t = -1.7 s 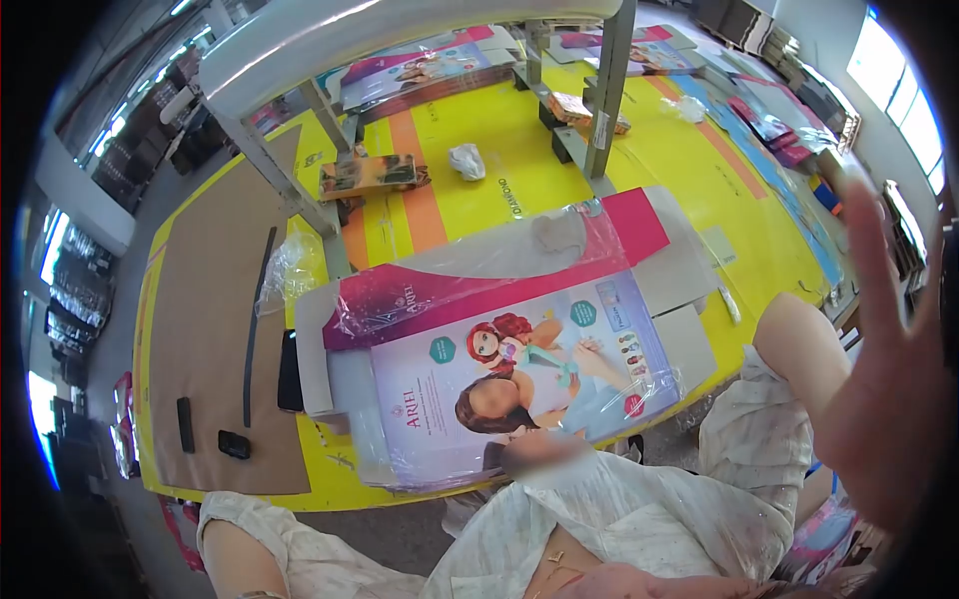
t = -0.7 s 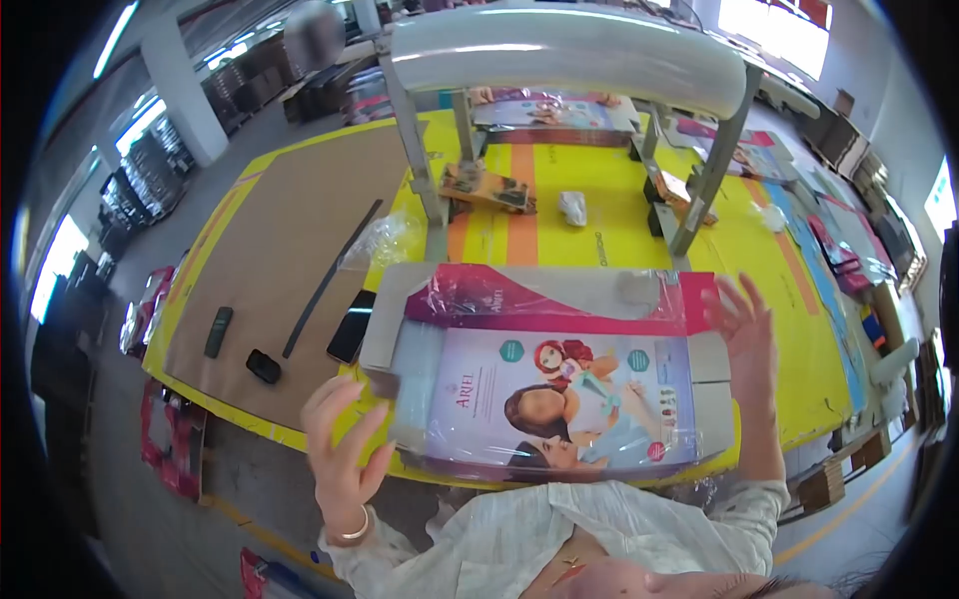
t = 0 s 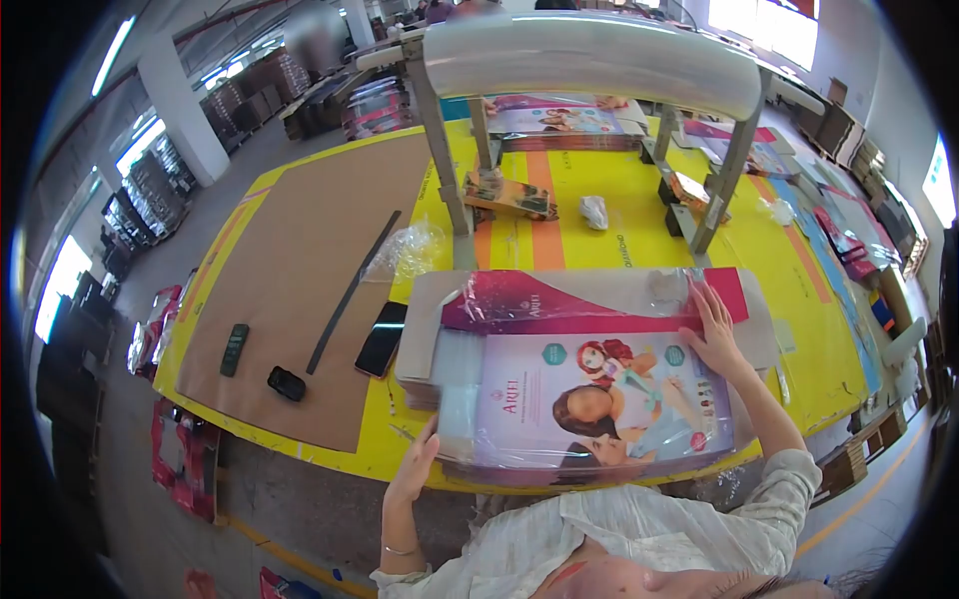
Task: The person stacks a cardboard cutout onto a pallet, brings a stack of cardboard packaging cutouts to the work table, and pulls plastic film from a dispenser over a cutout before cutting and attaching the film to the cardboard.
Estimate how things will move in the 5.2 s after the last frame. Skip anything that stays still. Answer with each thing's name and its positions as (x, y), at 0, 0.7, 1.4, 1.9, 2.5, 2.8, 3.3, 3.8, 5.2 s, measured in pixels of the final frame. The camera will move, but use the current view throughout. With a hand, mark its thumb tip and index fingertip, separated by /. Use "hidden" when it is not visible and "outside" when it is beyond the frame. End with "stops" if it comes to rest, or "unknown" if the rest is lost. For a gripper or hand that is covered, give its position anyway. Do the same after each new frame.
stack of Ariel printed cardboard cutouts: (581, 374) (579, 375) (601, 365) (613, 371) (613, 371) (613, 371) (613, 371) (613, 371) (584, 381)
left hand: (440, 439)/(434, 414) (463, 418)/(464, 431) (472, 446)/(464, 417) (506, 482)/(534, 432) (514, 476)/(538, 429) (539, 470)/(538, 439) (525, 445)/(460, 436) (462, 474)/(499, 466) (505, 497)/(529, 462)
right hand: (686, 333)/(698, 290) (690, 387)/(719, 350) (681, 446)/(720, 431) (676, 487)/(725, 476) outside outside outside (799, 445)/(802, 420) (612, 280)/(610, 293)

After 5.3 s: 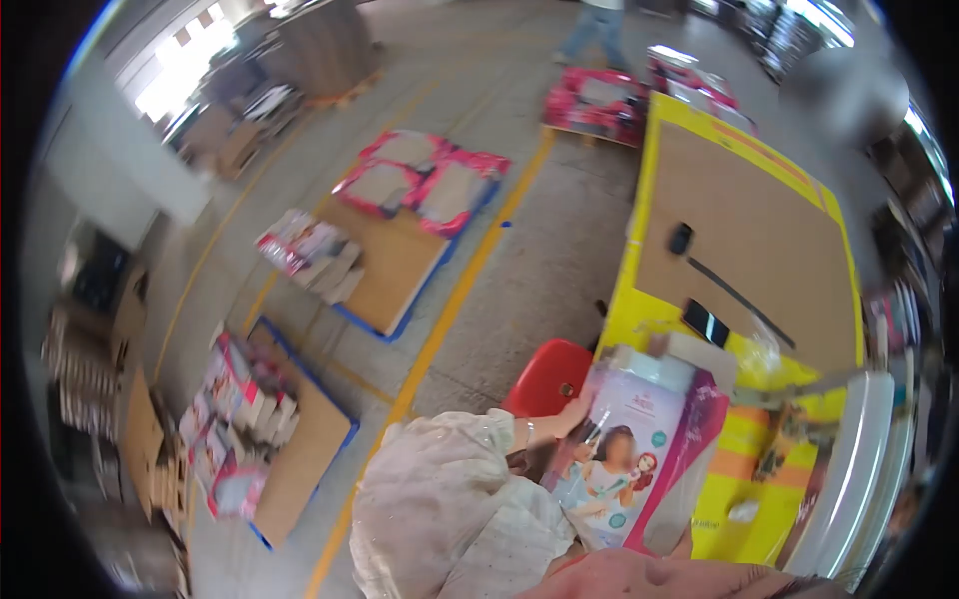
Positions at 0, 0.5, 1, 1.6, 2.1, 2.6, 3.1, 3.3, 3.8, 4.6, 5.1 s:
stack of Ariel printed cardboard cutouts: (637, 449) (661, 422) (510, 330) (364, 240) (315, 253) (248, 314) (214, 342) (208, 352) (234, 356) (247, 390) (228, 372)
left hand: (588, 386)/(590, 405) (546, 384)/(560, 399) (412, 332)/(440, 333) (316, 300)/(329, 288) (304, 325)/(305, 312) (236, 381)/(238, 370) (215, 397)/(213, 389) (216, 390)/(214, 386) (246, 354)/(246, 352) (248, 370)/(247, 369) (234, 361)/(238, 358)
right hand: (696, 480)/(687, 478) (672, 398)/(661, 399) (527, 305)/(520, 312) (374, 184)/(376, 196) (299, 183)/(306, 194) (217, 256)/(226, 264) (174, 297)/(184, 299) (164, 325)/(174, 323) (183, 367)/(191, 362) (200, 388)/(205, 380) (187, 386)/(189, 384)

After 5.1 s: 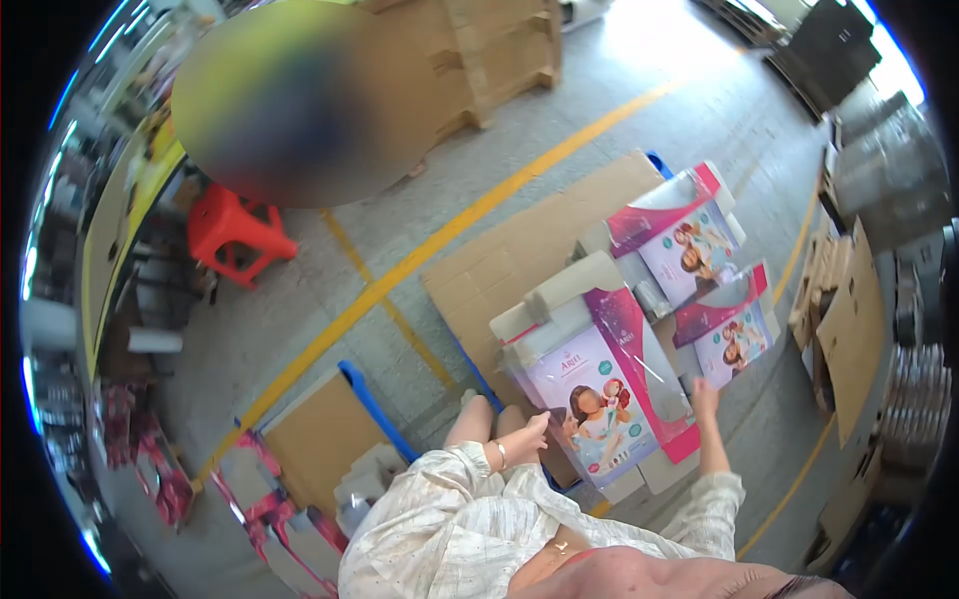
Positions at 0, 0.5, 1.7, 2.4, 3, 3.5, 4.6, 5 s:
stack of pink windowed cardboard cutouts: (247, 479) (247, 479) (247, 479) (247, 479) (270, 454) (267, 445) (214, 453) (146, 404)
left hand: (534, 411)/(541, 418) (380, 506)/(386, 507) (261, 423)/(269, 419) (263, 467)/(269, 473) (267, 489)/(280, 490) (278, 482)/(272, 484) (190, 472)/(207, 480) (122, 415)/(131, 424)
right hand: (688, 383)/(688, 389) (553, 451)/(553, 448) (252, 267)/(257, 267) (170, 409)/(176, 408) (250, 441)/(258, 437) (246, 430)/(252, 428) (202, 427)/(211, 432) (154, 377)/(161, 384)

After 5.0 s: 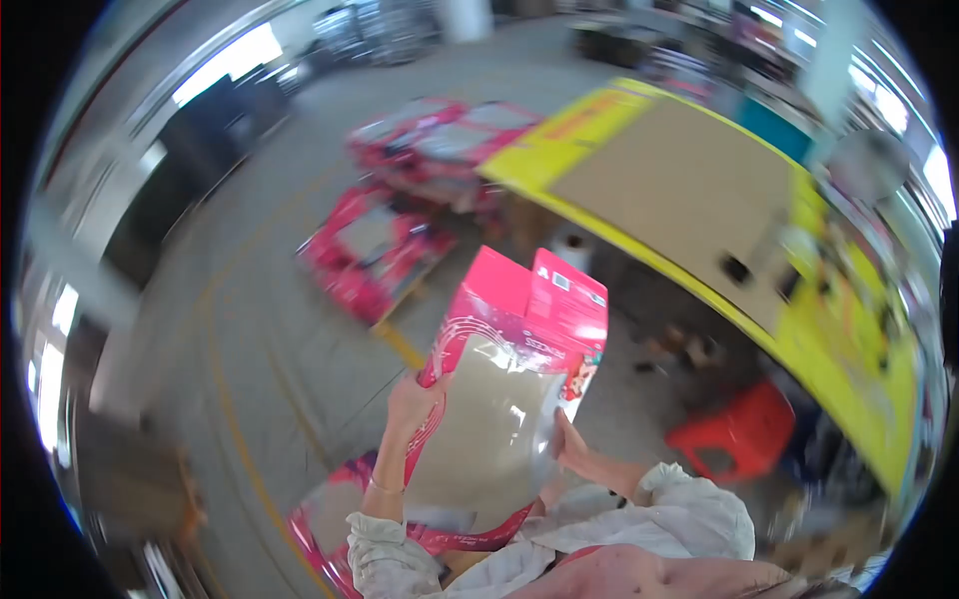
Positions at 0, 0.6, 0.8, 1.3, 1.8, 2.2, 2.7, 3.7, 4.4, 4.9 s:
stack of pink windowed cardboard cutouts: (494, 404) (712, 572) (776, 586) (853, 507) (862, 458) (858, 461) (859, 458) (852, 456) stops
left hand: (451, 380)/(433, 389) (789, 561)/(764, 530) (839, 573)/(824, 547) (903, 480)/(889, 468) (890, 407)/(880, 413) (872, 414)/(873, 415) (870, 412)/(868, 414) (928, 353)/(931, 352) (937, 349)/(938, 348) (939, 349)/(940, 347)
right hand: (558, 415)/(543, 419) outside outside (840, 559)/(836, 545) (870, 494)/(860, 491) stops

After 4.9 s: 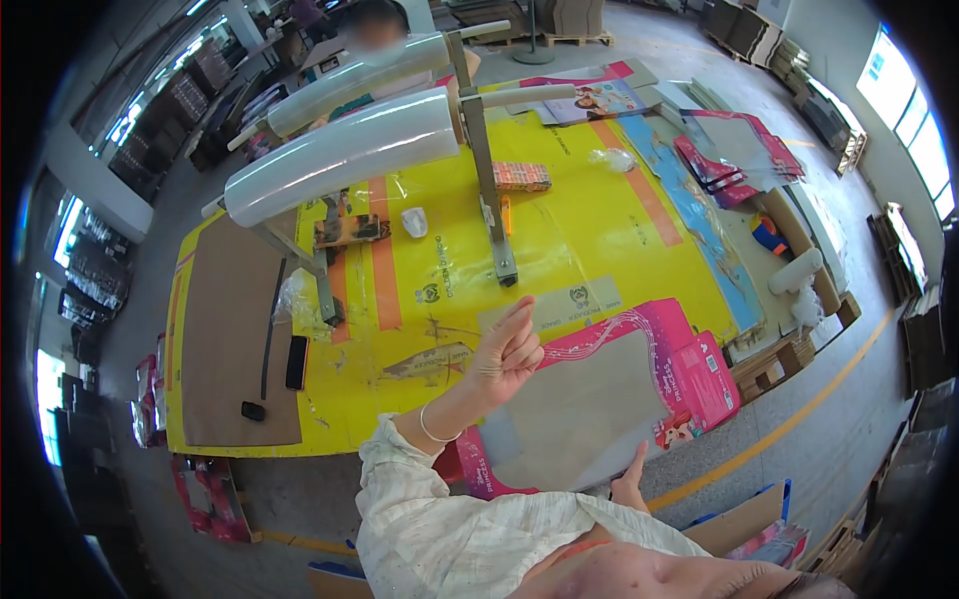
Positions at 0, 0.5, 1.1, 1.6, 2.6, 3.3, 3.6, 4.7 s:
small white utility knife: hidden hidden hidden hidden (592, 328) (594, 330) (597, 304) (553, 272)
left hand: (522, 313)/(531, 300) (513, 317)/(522, 299) (504, 317)/(517, 313) (521, 302)/(525, 311) (592, 326)/(585, 321) (593, 339)/(596, 335) (583, 305)/(585, 304) (537, 304)/(535, 302)

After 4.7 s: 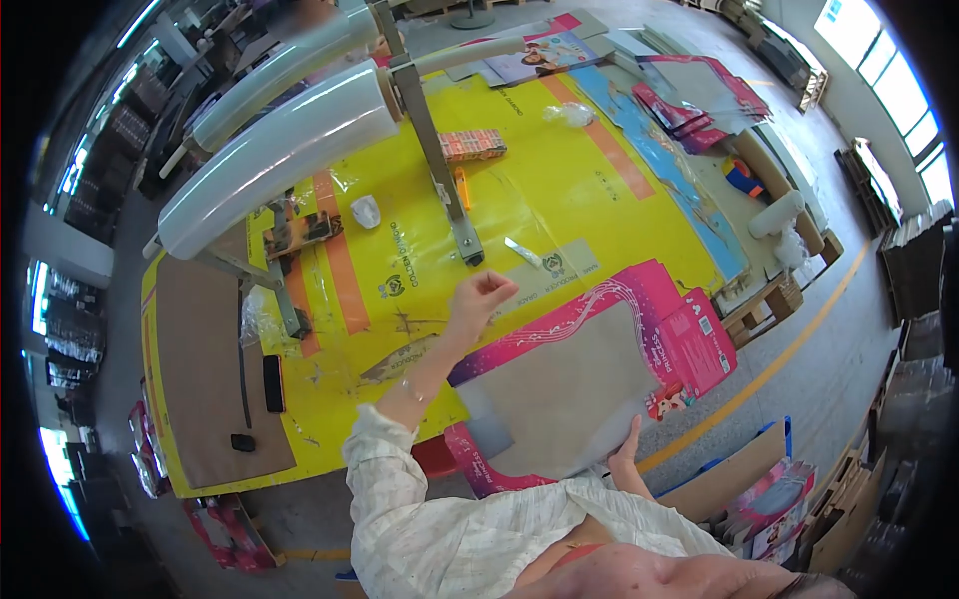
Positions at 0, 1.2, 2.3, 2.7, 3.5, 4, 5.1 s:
stack of pink windowed cardboard cutouts: (569, 382) (579, 376) (551, 310) (552, 269) (547, 223) (519, 251) (549, 252)
left hand: (510, 291)/(507, 289) (515, 324)/(514, 309) (482, 285)/(502, 253) (482, 261)/(492, 228) (515, 282)/(486, 211) (370, 395)/(335, 352) (377, 382)/(355, 372)
right hand: (640, 417)/(624, 413) (640, 398)/(635, 401) (577, 298)/(603, 293) (571, 268)/(599, 259) (621, 223)/(578, 165) (609, 214)/(577, 174) (690, 199)/(677, 174)

